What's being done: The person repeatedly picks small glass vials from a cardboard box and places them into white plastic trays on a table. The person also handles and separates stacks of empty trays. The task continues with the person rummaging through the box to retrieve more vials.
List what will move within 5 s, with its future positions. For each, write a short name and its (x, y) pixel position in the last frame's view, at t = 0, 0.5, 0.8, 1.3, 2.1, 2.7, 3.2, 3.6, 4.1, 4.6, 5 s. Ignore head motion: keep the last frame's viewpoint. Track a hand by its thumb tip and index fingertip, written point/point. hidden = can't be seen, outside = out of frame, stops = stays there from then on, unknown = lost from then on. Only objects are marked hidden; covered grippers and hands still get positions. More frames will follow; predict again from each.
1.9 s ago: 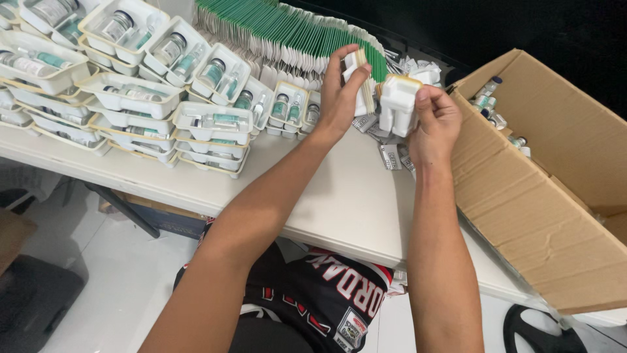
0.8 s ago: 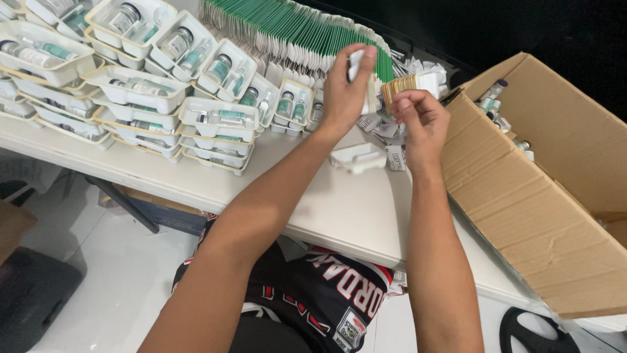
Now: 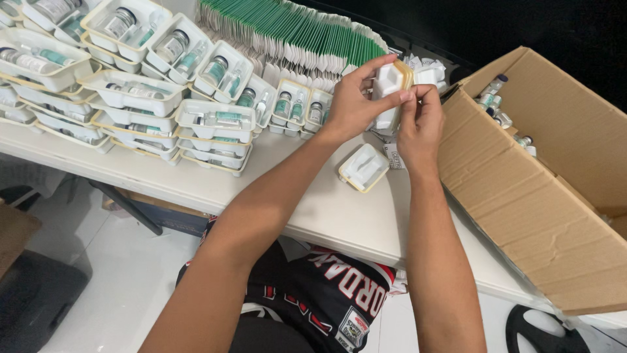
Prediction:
stack of white plastic trays: (391, 93) (392, 80) (392, 80) (387, 89) (368, 72) (388, 86) (395, 96) (402, 95) (405, 94) (403, 86) (392, 81)
white plastic tray: hidden hidden hidden hidden (385, 120) (381, 145) stops
left hand: (406, 97)/(395, 54) (406, 96)/(393, 50) (404, 98)/(391, 52) (398, 102)/(395, 65) (378, 75)/(370, 40) (398, 94)/(387, 52) (406, 114)/(404, 67) (411, 109)/(408, 66) (409, 107)/(407, 66) (404, 107)/(397, 63) (402, 104)/(386, 53)
right hand: (408, 91)/(407, 98) (414, 90)/(408, 96) (414, 88)/(407, 96) (397, 97)/(396, 92) (388, 113)/(393, 119) (402, 92)/(399, 98) (416, 91)/(410, 96) (433, 89)/(427, 95) (437, 92)/(433, 99) (430, 91)/(426, 97) (403, 91)/(403, 101)

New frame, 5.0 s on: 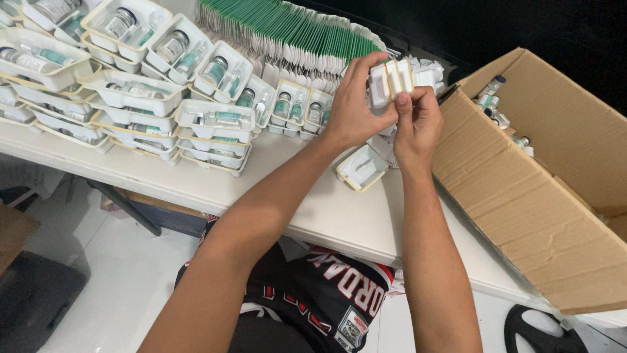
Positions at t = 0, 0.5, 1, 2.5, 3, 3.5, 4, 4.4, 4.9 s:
stack of white plastic trays: (390, 82) (395, 87) (398, 99) (395, 98) (398, 97) (395, 98) (371, 80) stops
white plastic tray: hidden hidden hidden (416, 104) (419, 102) (414, 103) (432, 81) (427, 83) (432, 82)
left hand: (399, 104)/(384, 54) (394, 109)/(392, 61) (397, 89)/(397, 70) (404, 105)/(393, 74) (407, 107)/(394, 72) (402, 102)/(393, 69) (378, 72)/(375, 60) (375, 70)/(373, 65) (358, 69)/(377, 65)
right hand: (400, 92)/(400, 102) (404, 92)/(406, 102) (432, 87)/(419, 89) (446, 89)/(420, 82) (449, 87)/(423, 78) (443, 90)/(427, 85) (434, 93)/(426, 71) (396, 103)/(423, 74) (396, 102)/(421, 76)

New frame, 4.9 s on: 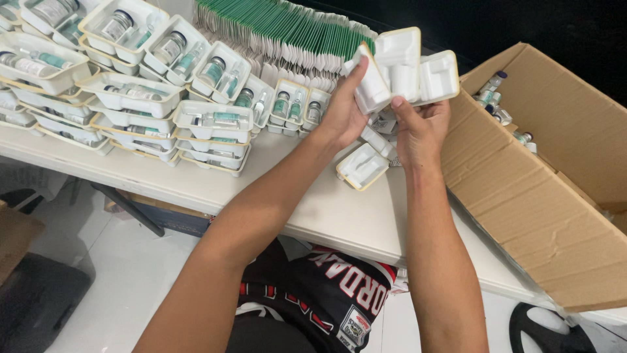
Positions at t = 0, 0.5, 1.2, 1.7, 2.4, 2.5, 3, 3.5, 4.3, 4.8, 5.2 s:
stack of white plastic trays: (369, 80) (385, 64) (387, 62) (386, 59) (376, 60) (377, 58) (368, 26) (355, 4) (329, 10) (323, 2) (321, 3)
white plastic tray: (432, 78) (444, 86) (437, 87) (437, 93) (415, 98) (415, 98) (398, 66) (367, 45) stops
white plastic tray: (400, 63) (425, 56) (423, 56) (425, 51) (412, 55) (414, 54) (402, 25) (370, 20) hidden hidden (313, 26)
left hand: (357, 66)/(376, 62) (383, 85)/(384, 67) (380, 81)/(384, 72) (382, 83)/(376, 67) (373, 74)/(373, 60) (373, 74)/(373, 60) (371, 39)/(358, 27) (369, 7)/(361, 10) outside outside outside
right hand: (396, 100)/(421, 73) (407, 99)/(419, 76) (415, 92)/(417, 75) (399, 97)/(424, 74) (393, 108)/(412, 77) (392, 110)/(411, 79) (441, 89)/(442, 90) (437, 87)/(440, 88) (437, 85)/(441, 86) (433, 86)/(437, 88) (430, 87)/(433, 90)

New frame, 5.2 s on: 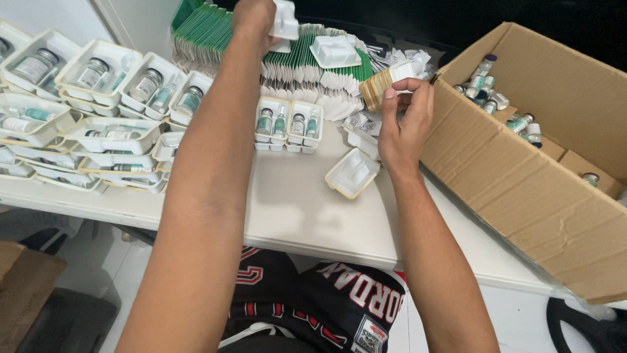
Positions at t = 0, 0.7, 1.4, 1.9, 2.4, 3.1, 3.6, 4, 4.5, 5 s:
stack of white plastic trays: (284, 20) (278, 24) (272, 29) stops
white tray with yellow rim: (353, 174) (353, 174) (343, 174) (323, 175) (333, 181) stops
white plastic tray: (362, 141) (362, 141) (351, 144) (363, 165) (370, 174) stops
white plastic tray: (279, 43) (230, 22) stops
glass vial with teal label: hidden hidden hidden hidden hidden hidden hidden hidden (540, 102) (547, 87)
right hand: (389, 87)/(395, 89) (382, 95)/(384, 97) (358, 168)/(351, 144) (345, 203)/(348, 173) (570, 96)/(585, 78) (544, 144)/(554, 124) (542, 142)/(549, 124) (540, 144)/(550, 129) (524, 127)/(582, 58) (546, 108)/(566, 63)

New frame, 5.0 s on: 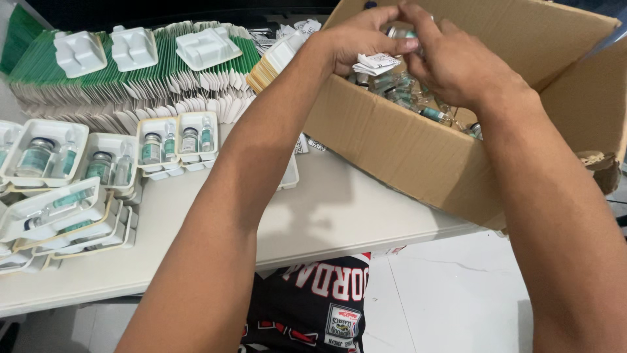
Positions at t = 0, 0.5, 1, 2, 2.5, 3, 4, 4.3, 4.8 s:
glass vial with teal label: (407, 35) (424, 24) (427, 13) (282, 133) (277, 144) (271, 145) (268, 144) (275, 147) (273, 179)
glass vial with teal label: hidden hidden hidden (223, 150) (224, 161) (220, 164) (231, 170) (220, 165) (222, 165)
folded white paper leaflet: (375, 64) (339, 12) hidden hidden hidden hidden hidden hidden hidden
left hand: (416, 43)/(424, 19) (356, 7)/(360, 19) outside/(324, 13) (243, 154)/(215, 131) (242, 162)/(234, 153) (245, 168)/(235, 152) (256, 178)/(248, 146) (250, 168)/(236, 145) (242, 158)/(238, 147)
right hand: (409, 59)/(412, 7) (426, 45)/(431, 6) (423, 36)/outside (262, 148)/(259, 128) (268, 160)/(263, 145) (269, 157)/(263, 130) (261, 174)/(248, 131) (264, 177)/(258, 142) (273, 198)/(268, 176)

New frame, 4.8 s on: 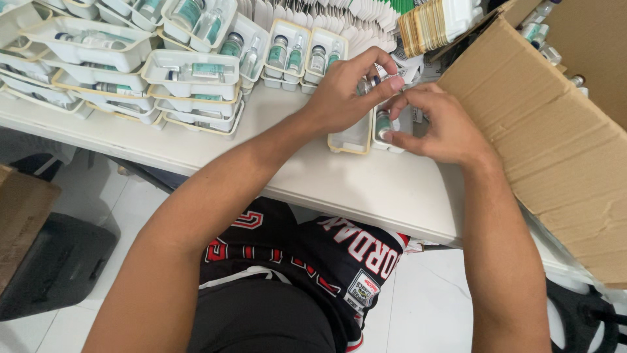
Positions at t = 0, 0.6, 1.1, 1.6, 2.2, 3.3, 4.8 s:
glass vial with teal label: (368, 84) (390, 88) (396, 98) (359, 93) (412, 84) (414, 86) (390, 94)
left hand: (400, 86)/(391, 73) (391, 86)/(406, 65) (395, 90)/(405, 68) (368, 92)/(374, 73) (360, 128)/(362, 93) (356, 118)/(365, 104) (389, 93)/(387, 72)
right hand: (389, 142)/(397, 118) (386, 118)/(409, 65) (410, 85)/(410, 67) (404, 97)/(406, 77) (403, 96)/(411, 70) (405, 96)/(413, 71) (396, 112)/(408, 95)

